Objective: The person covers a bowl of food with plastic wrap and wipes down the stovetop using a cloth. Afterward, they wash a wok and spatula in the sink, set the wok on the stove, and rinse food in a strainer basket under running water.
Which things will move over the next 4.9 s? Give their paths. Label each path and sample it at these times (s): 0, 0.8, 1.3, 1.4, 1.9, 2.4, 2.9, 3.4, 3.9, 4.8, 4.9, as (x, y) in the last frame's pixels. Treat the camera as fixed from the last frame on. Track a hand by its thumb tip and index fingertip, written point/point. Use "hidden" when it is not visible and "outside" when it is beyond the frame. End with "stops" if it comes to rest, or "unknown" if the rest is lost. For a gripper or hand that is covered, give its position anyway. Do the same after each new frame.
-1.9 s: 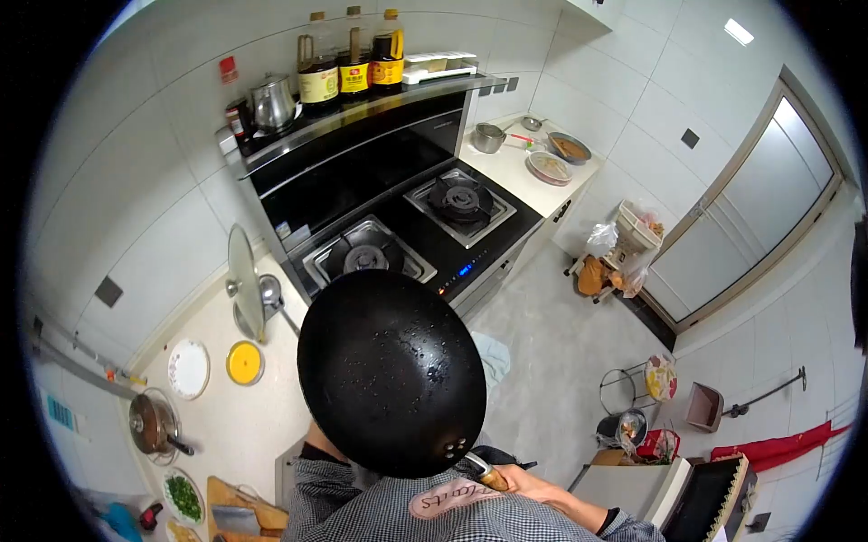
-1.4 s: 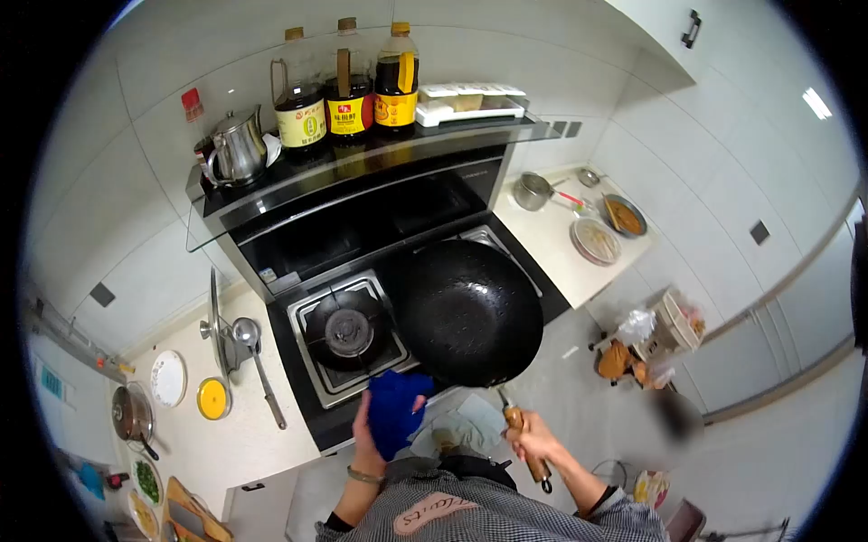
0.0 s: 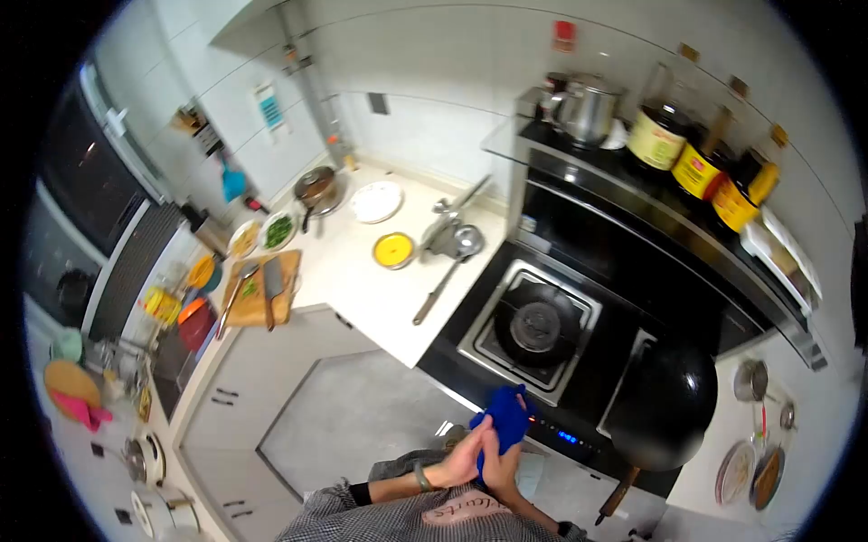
blue cloth: (503, 419) (337, 325) (341, 278) stops
yellow strainer basket: (202, 271) (202, 271) (202, 271) (202, 271) (202, 271) (196, 267) (201, 273) (159, 318) (150, 378) (179, 367) (175, 364)
teal plastic bowl: (214, 278) (214, 278) (214, 278) (214, 278) (214, 278) (214, 278) (216, 292) (181, 322) (173, 357) (173, 351) (172, 348)
left hand: (488, 422)/(512, 423) (245, 397)/(254, 386) (210, 360)/(220, 357) (204, 353)/(212, 351) (181, 285)/(182, 290) (186, 277)/(188, 275) (177, 283)/(179, 278) (148, 330)/(150, 323) (142, 386)/(144, 382) (172, 376)/(175, 375) (168, 372)/(171, 371)
right hand: (497, 431)/(518, 404) (324, 316)/(337, 309) (330, 295)/(336, 277) (332, 291)/(338, 275) (259, 271)/(261, 260) (213, 276)/(223, 275) (211, 280)/(216, 278) (174, 318)/(178, 315) (172, 360)/(175, 351) (169, 357)/(175, 343) (168, 356)/(173, 340)

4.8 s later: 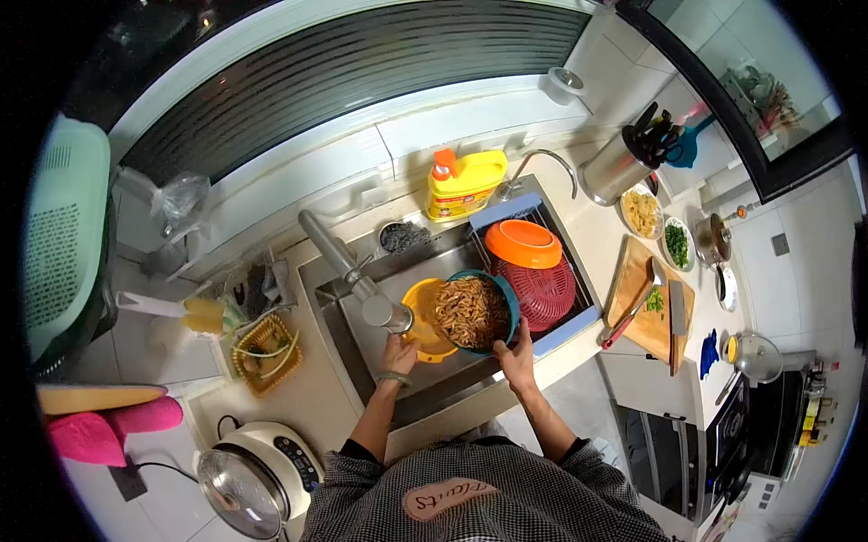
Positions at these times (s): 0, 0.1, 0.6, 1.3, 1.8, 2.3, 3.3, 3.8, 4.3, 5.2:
yellow strainer basket: (429, 321) (433, 318) (439, 317) (394, 297) (380, 342) (416, 341) (407, 329) (418, 346) (410, 350) (407, 336)
teal plastic bowl: (477, 312) (486, 310) (481, 303) (453, 319) (425, 338) (448, 321) (479, 321) (492, 326) (491, 326) (484, 326)
soaked brown food strips: (471, 312) (470, 311) (440, 319) hidden hidden (419, 346) (407, 335) (416, 348) (410, 349) (405, 337)
left hand: (412, 339)/(410, 331) (422, 339)/(415, 330) (423, 339)/(406, 320) (372, 297)/(355, 267) (372, 339)/(363, 306) (392, 341)/(380, 322) (373, 336)/(366, 315) (387, 342)/(389, 325) (379, 337)/(385, 321) (373, 329)/(371, 306)
right hand: (498, 342)/(517, 314) (502, 342)/(527, 312) (507, 336)/(532, 294) (480, 343)/(495, 309) (450, 361)/(444, 352) (473, 351)/(495, 311) (503, 350)/(528, 317) (512, 353)/(533, 326) (507, 354)/(529, 327) (511, 360)/(535, 323)

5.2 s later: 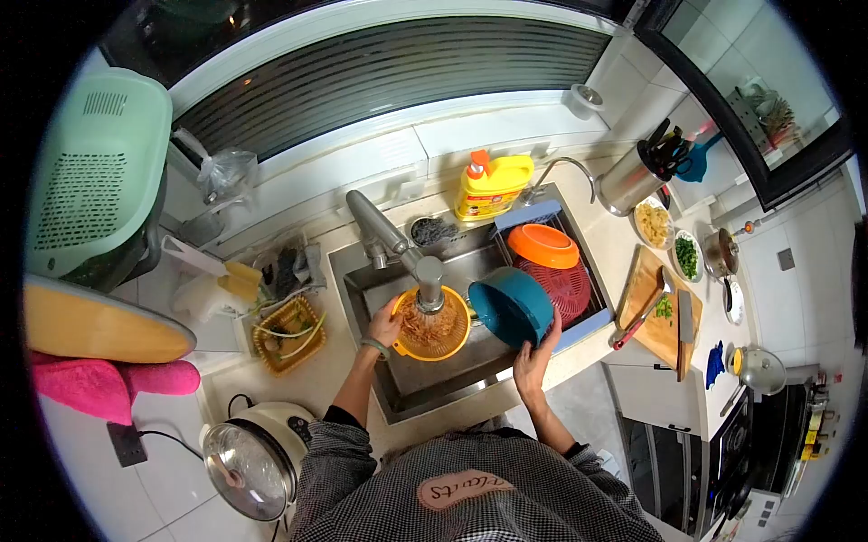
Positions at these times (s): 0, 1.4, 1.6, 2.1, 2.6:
yellow strainer basket: (431, 324) (423, 336) (428, 342) (438, 342) (454, 345)
teal plastic bowl: (511, 308) (529, 317) (527, 326) (594, 341) (593, 346)
soaked brown food strips: (430, 325) (422, 336) (427, 341) (438, 338) (450, 340)
left hand: (400, 315)/(399, 293) (394, 330)/(396, 312) (399, 340)/(401, 323) (405, 349)/(406, 327) (424, 355)/(421, 333)
right hand: (532, 346)/(556, 310) (546, 350)/(560, 313) (541, 352)/(560, 326) (579, 366)/(579, 357) (539, 366)/(530, 363)

